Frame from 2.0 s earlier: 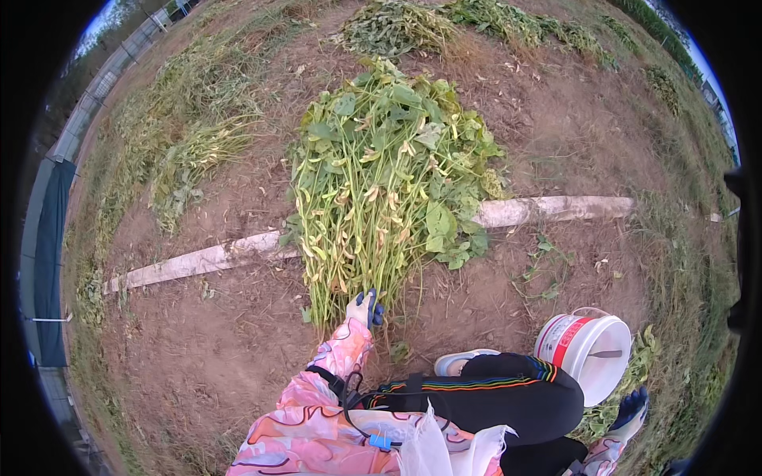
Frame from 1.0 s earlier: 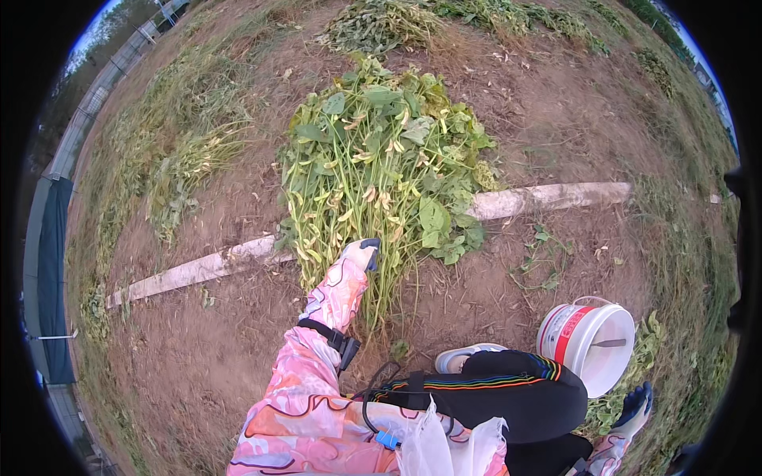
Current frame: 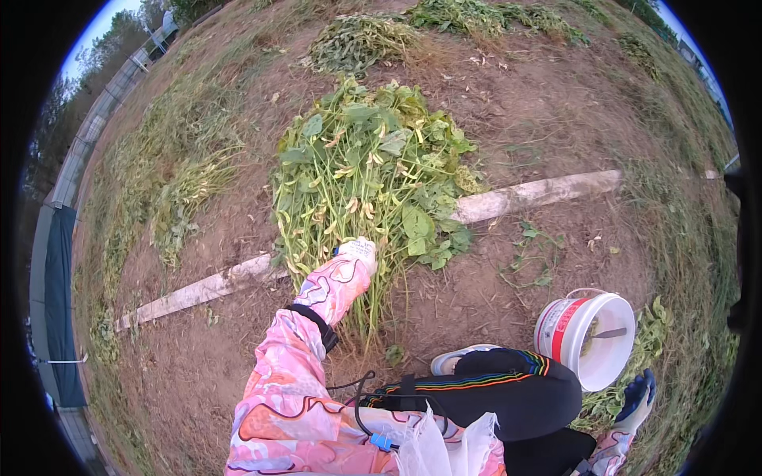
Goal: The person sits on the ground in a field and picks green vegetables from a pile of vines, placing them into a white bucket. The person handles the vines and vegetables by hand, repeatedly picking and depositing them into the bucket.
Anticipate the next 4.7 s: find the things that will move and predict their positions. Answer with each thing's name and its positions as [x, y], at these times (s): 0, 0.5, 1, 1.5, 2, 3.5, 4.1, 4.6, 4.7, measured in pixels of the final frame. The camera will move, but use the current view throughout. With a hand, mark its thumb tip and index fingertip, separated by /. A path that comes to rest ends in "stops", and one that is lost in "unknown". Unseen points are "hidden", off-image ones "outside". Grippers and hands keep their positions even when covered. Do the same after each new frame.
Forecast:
left hand: [372, 261]/[367, 253] [365, 257]/[364, 253] [369, 255]/[368, 251] [363, 249]/[361, 248] [350, 230]/[353, 237] [459, 268]/[466, 262] [581, 309]/[583, 296] [376, 307]/[355, 296] [377, 298]/[361, 293]
right hand: [648, 381]/[649, 371] [647, 385]/[648, 375] [648, 384]/[647, 376] [649, 391]/[647, 383] [642, 387]/[640, 378] [640, 392]/[638, 383] [642, 396]/[640, 388] [639, 367]/[635, 359] [638, 367]/[637, 358]

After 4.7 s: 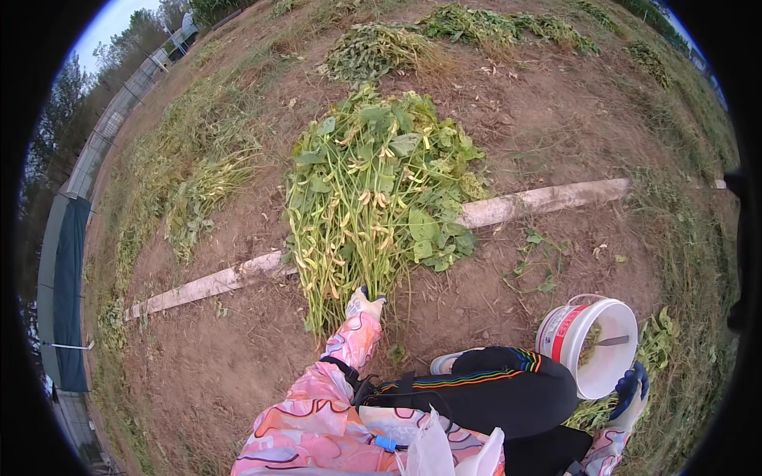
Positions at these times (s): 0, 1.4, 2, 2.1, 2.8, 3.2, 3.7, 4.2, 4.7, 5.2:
leafy soybean plant with pods: [370, 194] [369, 169] [372, 189] [372, 189] [372, 189] [372, 189] [368, 186] [386, 185] [370, 201] [370, 201]
left hand: [381, 298]/[367, 292] [354, 278]/[349, 275] [353, 273]/[341, 264] [363, 261]/[359, 247] [378, 225]/[366, 215] [377, 219]/[372, 204] [360, 219]/[363, 210] [389, 225]/[388, 208] [373, 334]/[362, 311] [373, 317]/[357, 303]
right hand: [639, 373]/[638, 365] [642, 379]/[641, 372] [644, 389]/[644, 382] [643, 388]/[642, 381] [640, 398]/[640, 391] [639, 397]/[639, 389] [638, 391]/[638, 383] [639, 400]/[640, 392] [637, 390]/[637, 384] [638, 392]/[638, 386]

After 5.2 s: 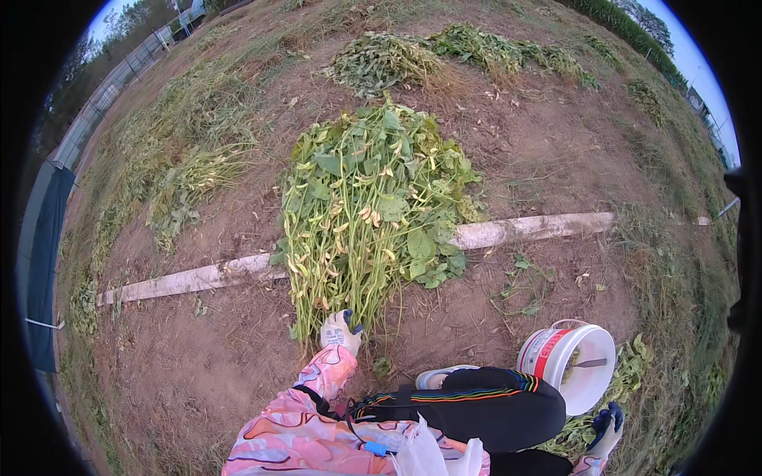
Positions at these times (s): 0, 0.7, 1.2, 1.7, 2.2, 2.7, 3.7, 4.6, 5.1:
leafy soybean plant with pods: [369, 212] [368, 215] [384, 208] [391, 203] [391, 204] [367, 205] [367, 205] hidden hidden
left hand: [361, 329]/[346, 313] [354, 338]/[359, 334] [359, 333]/[354, 326] [363, 332]/[358, 322] [362, 330]/[358, 321] [344, 314]/[348, 313] [345, 306]/[337, 293] [506, 221]/[504, 217] [595, 350]/[599, 344]

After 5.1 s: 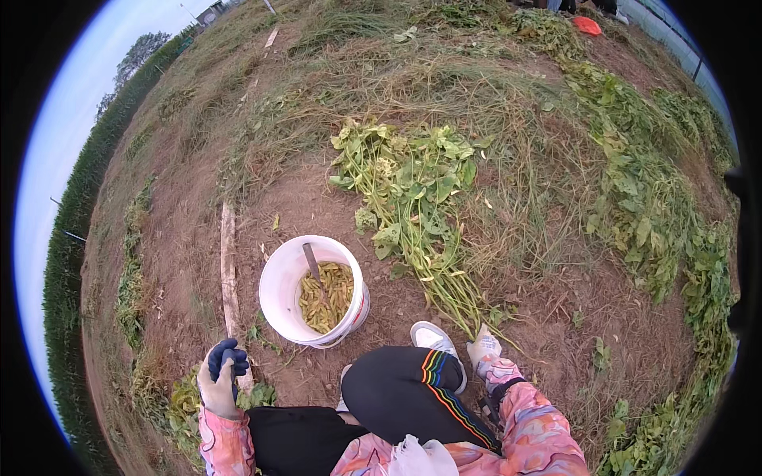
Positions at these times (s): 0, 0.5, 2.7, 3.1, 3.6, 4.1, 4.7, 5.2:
long soybean plant with pods: [426, 232] [437, 197] [468, 220] [445, 193] [456, 119] [438, 208] [427, 215] [380, 224]
left hand: [229, 355]/[230, 342] [234, 357]/[239, 344] [236, 363]/[240, 353] [240, 362]/[243, 351] [246, 363]/[248, 350] [259, 370]/[260, 355] [427, 310]/[431, 295] [407, 258]/[411, 241]
right hand: [467, 344]/[485, 324] [514, 296]/[508, 293] [533, 286]/[512, 294] [490, 257]/[491, 260] [543, 254]/[552, 239] [496, 279]/[495, 282] [511, 306]/[519, 293] [502, 314]/[513, 300]

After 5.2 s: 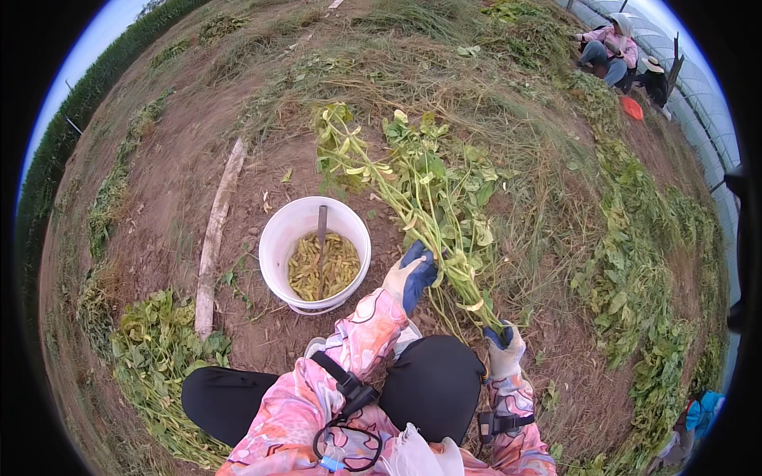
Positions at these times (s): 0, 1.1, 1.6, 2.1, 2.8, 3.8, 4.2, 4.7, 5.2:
long soybean plant with pods: [411, 214] [418, 173] [447, 200] [532, 177] [625, 170] [466, 67] [123, 122] [146, 274] [175, 300]
left hand: [424, 253]/[430, 240] [461, 279]/[466, 262] [465, 276]/[465, 249] [421, 265]/[427, 252] [409, 258]/[415, 245] [321, 166]/[321, 159] [131, 275]/[147, 271] [193, 353]/[206, 364] [223, 379]/[235, 394]
right hand: [486, 331]/[499, 322] [504, 351]/[509, 339] [514, 349]/[508, 342] [546, 327]/[522, 321] [628, 265]/[613, 255] [397, 109]/[397, 94] [141, 215]/[138, 190] [211, 336]/[216, 347] [240, 377]/[243, 375]

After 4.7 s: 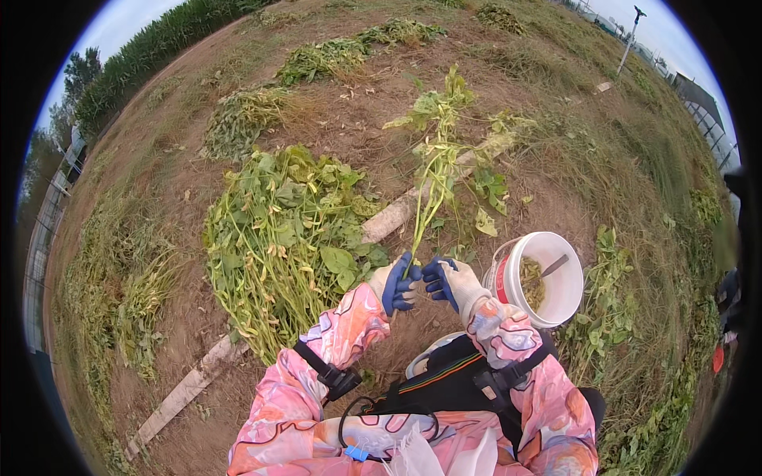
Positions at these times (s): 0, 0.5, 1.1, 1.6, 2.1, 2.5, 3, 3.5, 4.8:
long soybean plant with pods: [441, 161] [421, 200] [399, 184] [370, 210] [373, 207] [382, 207] [304, 137] [231, 244] [259, 216]
left hand: [402, 254]/[413, 276] [389, 294]/[395, 316] [354, 300]/[365, 306] [358, 315]/[353, 297] [348, 305]/[352, 305] [353, 300]/[357, 305] [266, 250]/[281, 253] [282, 358]/[293, 358] [305, 357]/[296, 354]
right hand: [436, 260]/[425, 270] [401, 305]/[402, 305] [464, 267]/[470, 263] [560, 293]/[559, 287] [581, 313]/[582, 301] [582, 328]/[580, 315] [576, 316]/[571, 303] [563, 298]/[558, 292] [583, 289]/[578, 281]

